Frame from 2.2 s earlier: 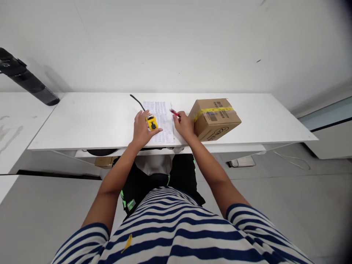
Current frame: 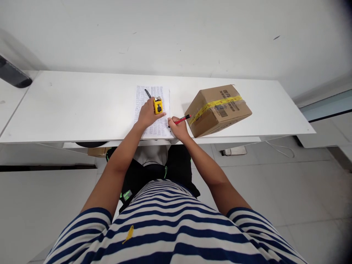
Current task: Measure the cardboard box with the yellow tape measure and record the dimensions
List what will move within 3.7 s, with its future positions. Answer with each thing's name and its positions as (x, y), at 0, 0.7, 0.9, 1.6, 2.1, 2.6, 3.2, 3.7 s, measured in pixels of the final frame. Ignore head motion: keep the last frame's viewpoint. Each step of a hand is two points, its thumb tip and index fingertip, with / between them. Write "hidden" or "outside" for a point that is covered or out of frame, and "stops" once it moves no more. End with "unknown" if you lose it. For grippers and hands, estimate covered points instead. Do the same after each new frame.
yellow tape measure: (158, 106) (158, 106) (158, 106) (154, 106) (143, 100) (197, 151) (235, 143) (277, 82)
red and black pen: (179, 121) (179, 121) (181, 121) (175, 123) (162, 103) stops
left hand: (165, 114)/(158, 100) (165, 114)/(158, 100) (165, 114)/(158, 100) (161, 112)/(153, 100) (159, 107)/(132, 86) (190, 142)/(195, 131) (238, 141)/(212, 141) (209, 94)/(190, 105)
right hand: (168, 118)/(175, 126) (169, 117)/(175, 126) (171, 117)/(175, 125) (166, 116)/(165, 116) (164, 118)/(169, 105) (184, 162)/(217, 152) (230, 156)/(238, 133) (281, 79)/(265, 85)

